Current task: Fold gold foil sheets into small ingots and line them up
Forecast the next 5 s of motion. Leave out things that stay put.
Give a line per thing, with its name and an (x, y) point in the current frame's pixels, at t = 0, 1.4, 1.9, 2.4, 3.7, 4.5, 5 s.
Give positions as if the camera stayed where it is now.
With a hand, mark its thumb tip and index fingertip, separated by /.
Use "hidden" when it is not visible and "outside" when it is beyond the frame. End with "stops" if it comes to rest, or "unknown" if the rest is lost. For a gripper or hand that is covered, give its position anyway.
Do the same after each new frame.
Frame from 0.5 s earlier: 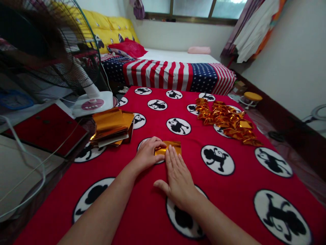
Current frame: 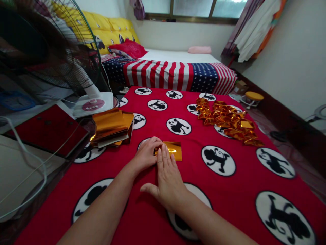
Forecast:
gold foil sheet: (169, 151) (167, 146) (167, 148) (166, 148) (168, 159) (171, 148) (162, 147)
left hand: (162, 152)/(165, 149) (162, 140)/(161, 137) (162, 140)/(161, 140) (160, 138)/(160, 142) (165, 142)/(159, 132) (164, 140)/(164, 142) (160, 136)/(159, 136)
right hand: (140, 186)/(158, 150) (176, 143)/(178, 147) (179, 142)/(178, 147) (179, 142)/(178, 148) (172, 150)/(172, 153) (179, 144)/(176, 146) (174, 144)/(170, 144)

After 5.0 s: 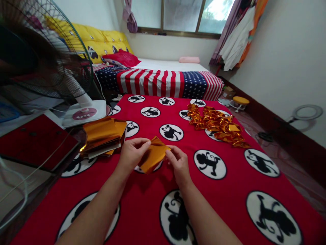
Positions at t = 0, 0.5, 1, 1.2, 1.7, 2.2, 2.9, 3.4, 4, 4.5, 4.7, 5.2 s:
gold foil sheet: (154, 154) (156, 164) (160, 159) (163, 157) (163, 157) (159, 164) (154, 153) (160, 152) (160, 156) stops
left hand: (152, 143)/(152, 143) (156, 152)/(159, 153) (150, 148)/(152, 149) (146, 145)/(148, 144) (156, 145)/(156, 148) (157, 148)/(157, 150) (152, 144)/(149, 145) (145, 137)/(151, 140) (158, 150)/(155, 144) (156, 148)/(154, 148) stops
right hand: (166, 151)/(163, 151) (166, 152)/(164, 155) (172, 149)/(171, 150) (175, 147)/(175, 149) (174, 148)/(173, 150) (166, 153)/(166, 158) (171, 154)/(167, 142) (168, 152)/(166, 152) (170, 149)/(170, 151) (172, 148)/(170, 150) stops

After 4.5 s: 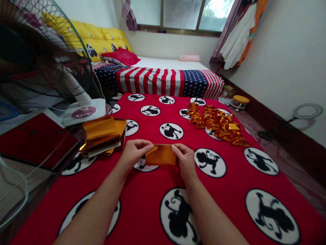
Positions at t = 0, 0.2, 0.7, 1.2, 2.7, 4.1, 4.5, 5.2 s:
gold foil sheet: (160, 154) (160, 155) (160, 153) (159, 140) (162, 151) stops
left hand: (156, 146)/(154, 146) (156, 146)/(154, 146) (155, 145)/(153, 145) (153, 144)/(152, 144) (157, 152)/(165, 148) (155, 154)/(160, 146) (155, 154)/(159, 148) (155, 154)/(158, 147)
right hand: (172, 146)/(170, 149) (172, 146)/(171, 149) (173, 145)/(170, 148) (172, 146)/(169, 143) (164, 155)/(164, 156) (139, 162)/(152, 141) (150, 157)/(167, 142) (153, 156)/(171, 142)

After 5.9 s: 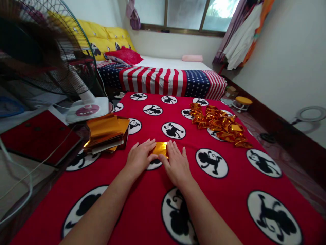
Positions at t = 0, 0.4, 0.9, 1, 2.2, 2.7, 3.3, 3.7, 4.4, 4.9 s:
gold foil sheet: (160, 149) (162, 150) (161, 152) (161, 152) (161, 144) (160, 141) (156, 140) (163, 147) (164, 142) (162, 139)
left hand: (156, 155)/(159, 144) (156, 155)/(159, 142) (157, 156)/(157, 138) (157, 156)/(157, 138) (164, 150)/(164, 146) (160, 146)/(159, 142) (152, 141)/(151, 134) (158, 148)/(157, 132) (151, 146)/(158, 142) (155, 150)/(162, 141)
right hand: (160, 154)/(166, 142) (172, 145)/(173, 134) (171, 146)/(172, 138) (171, 146)/(172, 138) (173, 142)/(171, 138) (174, 144)/(171, 140) (163, 151)/(161, 148) (170, 146)/(169, 144) (174, 146)/(177, 144) (174, 147)/(174, 147)

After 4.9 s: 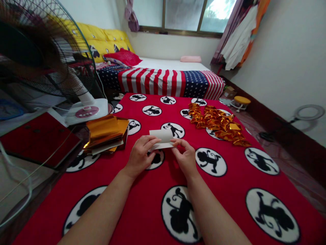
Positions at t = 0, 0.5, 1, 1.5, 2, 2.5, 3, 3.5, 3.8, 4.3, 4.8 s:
left hand: (154, 149)/(161, 140) (159, 153)/(161, 151) (157, 151)/(160, 151) (155, 147)/(154, 147) (152, 148)/(152, 148) (151, 147)/(151, 148) stops
right hand: (173, 147)/(173, 147) (171, 151)/(167, 148) (167, 150)/(164, 150) (173, 148)/(172, 150) (175, 148)/(173, 151) stops

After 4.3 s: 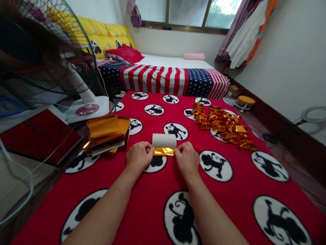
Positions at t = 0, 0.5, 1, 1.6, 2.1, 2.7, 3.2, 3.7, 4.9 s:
left hand: (152, 148)/(151, 150) (152, 149)/(151, 150) (152, 149)/(151, 151) (153, 150)/(160, 152) (160, 151)/(159, 152) (161, 153)/(159, 152) (166, 152)/(158, 151) (155, 152)/(160, 151) (155, 151)/(159, 151)
right hand: (179, 148)/(178, 152) (179, 149)/(178, 152) (179, 149)/(178, 152) (177, 149)/(173, 149) (165, 150)/(173, 149) (173, 153)/(173, 150) (177, 154)/(173, 150) (178, 154)/(173, 150) (181, 153)/(177, 150)

